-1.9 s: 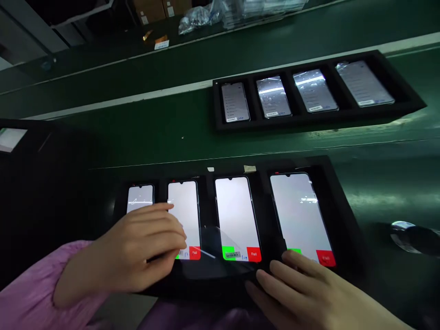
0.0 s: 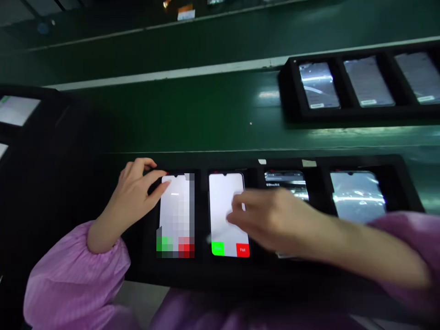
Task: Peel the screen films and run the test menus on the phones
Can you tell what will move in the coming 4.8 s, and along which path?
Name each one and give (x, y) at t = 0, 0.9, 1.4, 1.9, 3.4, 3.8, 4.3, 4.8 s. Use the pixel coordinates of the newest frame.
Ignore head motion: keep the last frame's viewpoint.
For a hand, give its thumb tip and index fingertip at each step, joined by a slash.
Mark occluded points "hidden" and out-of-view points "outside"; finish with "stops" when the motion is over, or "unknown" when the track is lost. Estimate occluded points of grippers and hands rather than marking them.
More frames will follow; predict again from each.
clear screen film: (176, 213) (176, 213) (129, 237) (142, 212) (151, 222) (161, 216) (173, 212) (177, 213)
clear screen film: (223, 223) (227, 213) (227, 213) (227, 213) (227, 213) (228, 215) (250, 221) (250, 213)
right hand: (236, 214)/(235, 222) (318, 269)/(288, 250) unknown

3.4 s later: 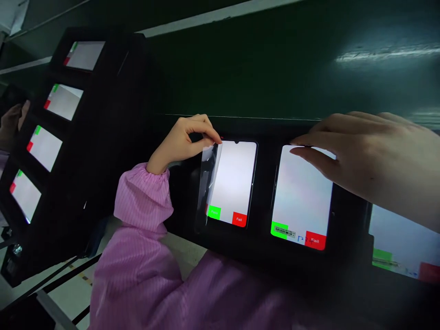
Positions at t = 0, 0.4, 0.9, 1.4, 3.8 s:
clear screen film: (207, 188) (219, 183) (230, 181) stops
clear screen film: (302, 197) (306, 198) (342, 211) (347, 201) (304, 194)
left hand: (213, 141)/(221, 144) (217, 143)/(225, 146) (229, 150)/(233, 147) (202, 206)/(220, 194) (281, 232)/(293, 205)
right hand: (297, 149)/(292, 146) (305, 146)/(298, 147) (438, 158)/(412, 164) outside/(425, 169) unknown

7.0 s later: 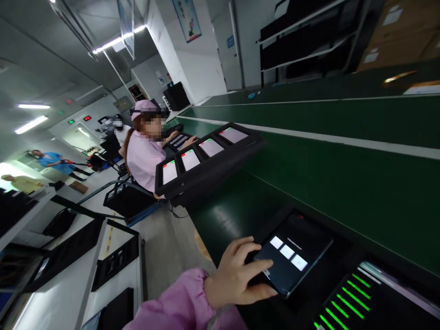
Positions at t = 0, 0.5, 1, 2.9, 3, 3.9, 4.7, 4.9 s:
left hand: (275, 294)/(270, 261) (263, 279)/(276, 265) (265, 278)/(277, 264) outside outside outside (285, 300)/(289, 261) (295, 316)/(308, 284)

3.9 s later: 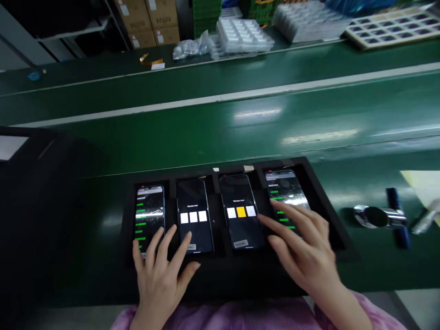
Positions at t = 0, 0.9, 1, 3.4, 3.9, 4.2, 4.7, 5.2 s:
left hand: (192, 257)/(189, 235) (160, 264)/(143, 237) (169, 264)/(157, 239) (136, 161)/(154, 164) (188, 192)/(179, 171) (187, 191)/(178, 170) (228, 185)/(219, 159) (229, 186)/(218, 161)
right hand: (270, 228)/(260, 216) (345, 259)/(323, 241) (331, 260)/(312, 241) unknown

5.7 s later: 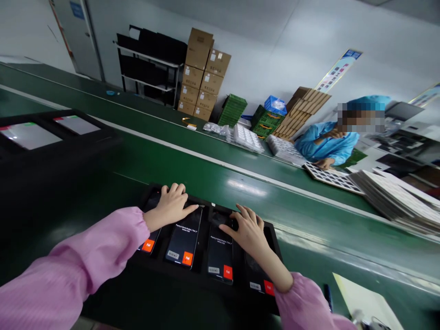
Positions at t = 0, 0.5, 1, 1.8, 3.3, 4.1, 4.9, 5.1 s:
blue smartphone: (185, 236) (123, 224) (153, 237) (188, 236) stops
dark smartphone: (221, 248) (221, 248) (271, 239) (221, 248) stops
left hand: (197, 206)/(185, 208) (144, 156)/(148, 158) (168, 168)/(166, 167) (179, 237)/(186, 223) (154, 200)/(154, 195) (152, 204)/(150, 192) (146, 212)/(150, 201) (146, 213)/(149, 202)
right hand: (220, 223)/(229, 219) (222, 227)/(230, 221) (282, 211)/(273, 199) (264, 275)/(255, 267) (226, 226)/(224, 222) (262, 235)/(253, 239) (254, 241)/(247, 238) (248, 234)/(241, 232)

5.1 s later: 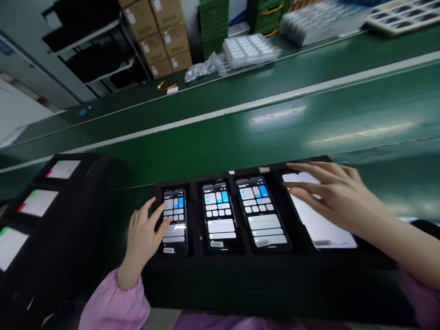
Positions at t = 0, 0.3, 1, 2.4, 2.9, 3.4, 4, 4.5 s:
clear screen film: (319, 211) (319, 211) (319, 211) (319, 211) (319, 211) (319, 211) (319, 211) (329, 269)
left hand: (166, 217)/(166, 203) (170, 214)/(169, 201) (206, 210)/(208, 199) unknown
right hand: (290, 192)/(281, 188) (249, 201)/(245, 193) (288, 210)/(274, 196) (307, 177)/(310, 168) (297, 176)/(305, 180) (297, 180)/(298, 174) (309, 192)/(309, 197) (399, 315)/(382, 321)

